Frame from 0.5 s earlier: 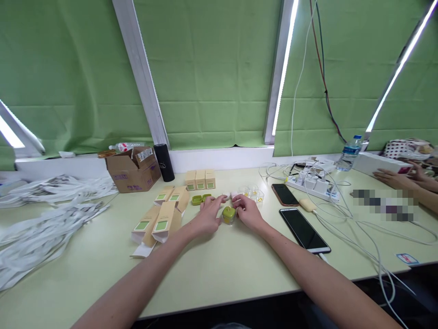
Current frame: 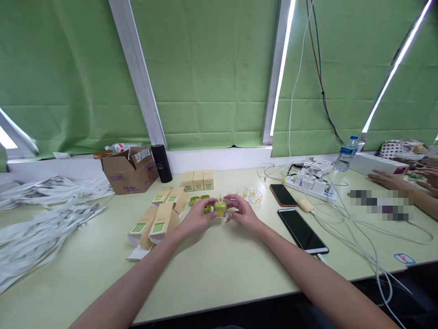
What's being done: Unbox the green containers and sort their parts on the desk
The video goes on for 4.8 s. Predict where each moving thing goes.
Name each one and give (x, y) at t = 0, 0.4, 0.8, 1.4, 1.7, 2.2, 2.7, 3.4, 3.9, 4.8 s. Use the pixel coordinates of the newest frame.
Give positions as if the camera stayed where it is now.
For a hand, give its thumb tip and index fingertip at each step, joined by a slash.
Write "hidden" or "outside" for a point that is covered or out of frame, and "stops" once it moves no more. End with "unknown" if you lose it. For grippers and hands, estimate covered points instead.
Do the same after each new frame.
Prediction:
green container base: (220, 207) (220, 205) (219, 204) (220, 204) (219, 206) (221, 209) (219, 207) (204, 200) stops
clear plastic lid: (220, 213) (221, 210) (224, 207) (224, 206) (224, 205) (226, 206) (228, 205) (247, 192) (245, 199) (244, 201)
left hand: (217, 212)/(217, 202) (222, 208)/(214, 205) (213, 201)/(214, 204) (217, 206)/(214, 203) (215, 209)/(214, 207) (215, 213)/(220, 219) (213, 209)/(214, 213) (204, 197)/(199, 200) (204, 202)/(200, 200) (205, 202)/(200, 201)
right hand: (230, 217)/(225, 200) (218, 220)/(219, 200) (225, 210)/(220, 202) (224, 207)/(221, 194) (224, 213)/(224, 198) (229, 215)/(223, 198) (228, 214)/(223, 197) (247, 198)/(241, 186) (251, 204)/(244, 194) (240, 202)/(237, 186)

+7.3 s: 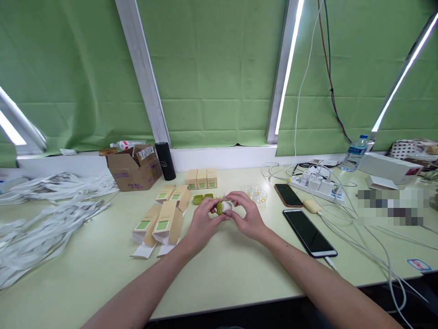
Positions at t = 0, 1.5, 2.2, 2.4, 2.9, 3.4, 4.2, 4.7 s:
left hand: (227, 213)/(224, 203) (221, 208)/(226, 200) (221, 207)/(229, 204) (220, 208)/(227, 203) (225, 213)/(224, 198) (224, 211)/(218, 204) (222, 209)/(223, 200) (221, 208)/(223, 200)
right hand: (228, 211)/(225, 199) (228, 211)/(220, 201) (228, 209)/(218, 200) (228, 209)/(219, 200) (232, 212)/(217, 206) (223, 211)/(226, 203) (228, 212)/(222, 201) (227, 211)/(221, 203)

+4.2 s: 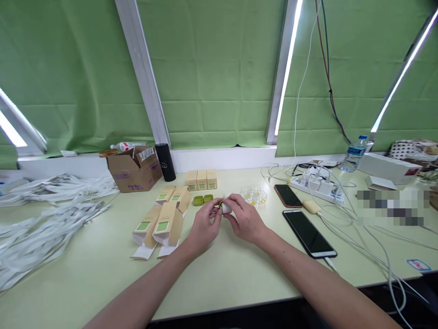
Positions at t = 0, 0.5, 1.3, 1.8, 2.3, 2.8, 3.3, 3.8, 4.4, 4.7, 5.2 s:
green container base: (220, 207) (220, 207) (219, 207) (222, 206) (221, 204) (216, 200) (211, 196) (209, 195) (209, 195) (208, 196) (214, 199)
white rounded insert: (226, 207) (226, 207) (224, 207) (228, 205) (234, 197) (236, 196) (239, 196) (230, 199) (228, 202) stops
left hand: (222, 210)/(223, 201) (221, 209)/(223, 201) (219, 210)/(224, 202) (224, 214)/(225, 201) (221, 211)/(219, 199) (217, 206)/(215, 194) (212, 202)/(207, 190) (211, 201)/(204, 190) (211, 201)/(204, 191) (211, 200)/(205, 191) (218, 205)/(211, 195)
right hand: (227, 213)/(222, 202) (226, 211)/(221, 204) (226, 211)/(219, 202) (229, 210)/(224, 200) (238, 194)/(230, 195) (238, 197)/(233, 192) (235, 203)/(239, 188) (234, 202)/(227, 197) (233, 205)/(227, 202) (238, 207)/(230, 195) (233, 209)/(227, 205)

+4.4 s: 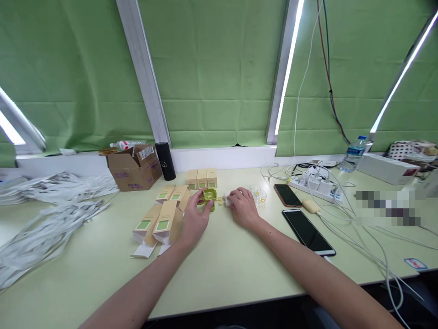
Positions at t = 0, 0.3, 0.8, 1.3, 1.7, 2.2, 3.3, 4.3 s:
green container base: (209, 195) (209, 195) (215, 198) (219, 199) (223, 203) (226, 202) (224, 206) (223, 204)
left hand: (211, 200)/(205, 190) (212, 199)/(206, 190) (219, 204)/(211, 194) (216, 197)/(223, 206) (217, 201)/(229, 217) (220, 204)/(217, 194) (219, 207)/(217, 211) (223, 208)/(222, 195)
right hand: (233, 205)/(227, 202) (238, 206)/(230, 195) (233, 208)/(227, 204) (226, 213)/(223, 197) (227, 211)/(223, 197) (228, 210)/(226, 196) (228, 214)/(223, 198) (231, 209)/(227, 192)

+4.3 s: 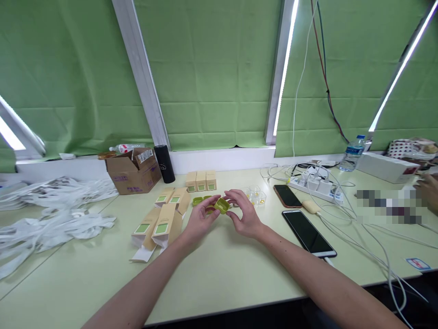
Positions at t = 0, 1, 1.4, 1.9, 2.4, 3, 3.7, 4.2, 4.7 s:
green container base: (222, 206) (222, 211) (222, 211) (223, 209) (222, 207) (215, 201) (198, 191) (197, 190) hidden
left hand: (222, 210)/(222, 197) (221, 215)/(222, 206) (220, 215)/(223, 205) (220, 213)/(222, 204) (218, 212)/(220, 202) (212, 207)/(210, 194) (194, 195)/(199, 196) (197, 195)/(197, 199) (191, 207)/(191, 216)
right hand: (230, 211)/(225, 193) (228, 209)/(222, 211) (228, 208)/(224, 212) (228, 208)/(224, 214) (227, 210)/(225, 216) (231, 205)/(228, 209) (231, 205)/(228, 209) (220, 204)/(217, 206) (219, 205)/(216, 207)

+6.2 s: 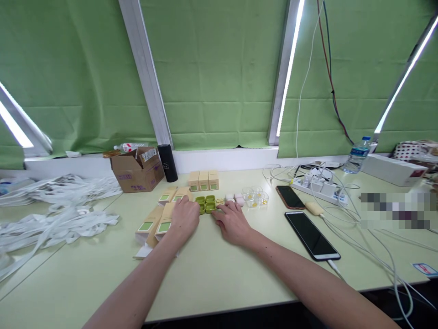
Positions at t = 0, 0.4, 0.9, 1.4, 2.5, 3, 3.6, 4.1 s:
small tan box with green label: (214, 182) (214, 182) (214, 182) (214, 182) (216, 183) (220, 203) (223, 217) (225, 218)
left hand: (197, 211)/(197, 218) (199, 212)/(198, 215) (196, 211)/(195, 214) (195, 190)/(195, 195) (214, 185)/(217, 179) (217, 204)/(214, 196) (213, 222)/(218, 204) (210, 220)/(213, 202)
right hand: (219, 221)/(213, 218) (220, 223)/(220, 226) (218, 231)/(222, 235) (220, 232)/(221, 234) (219, 231)/(220, 234) (237, 201)/(233, 202) (234, 224)/(236, 217) (239, 211)/(241, 209)

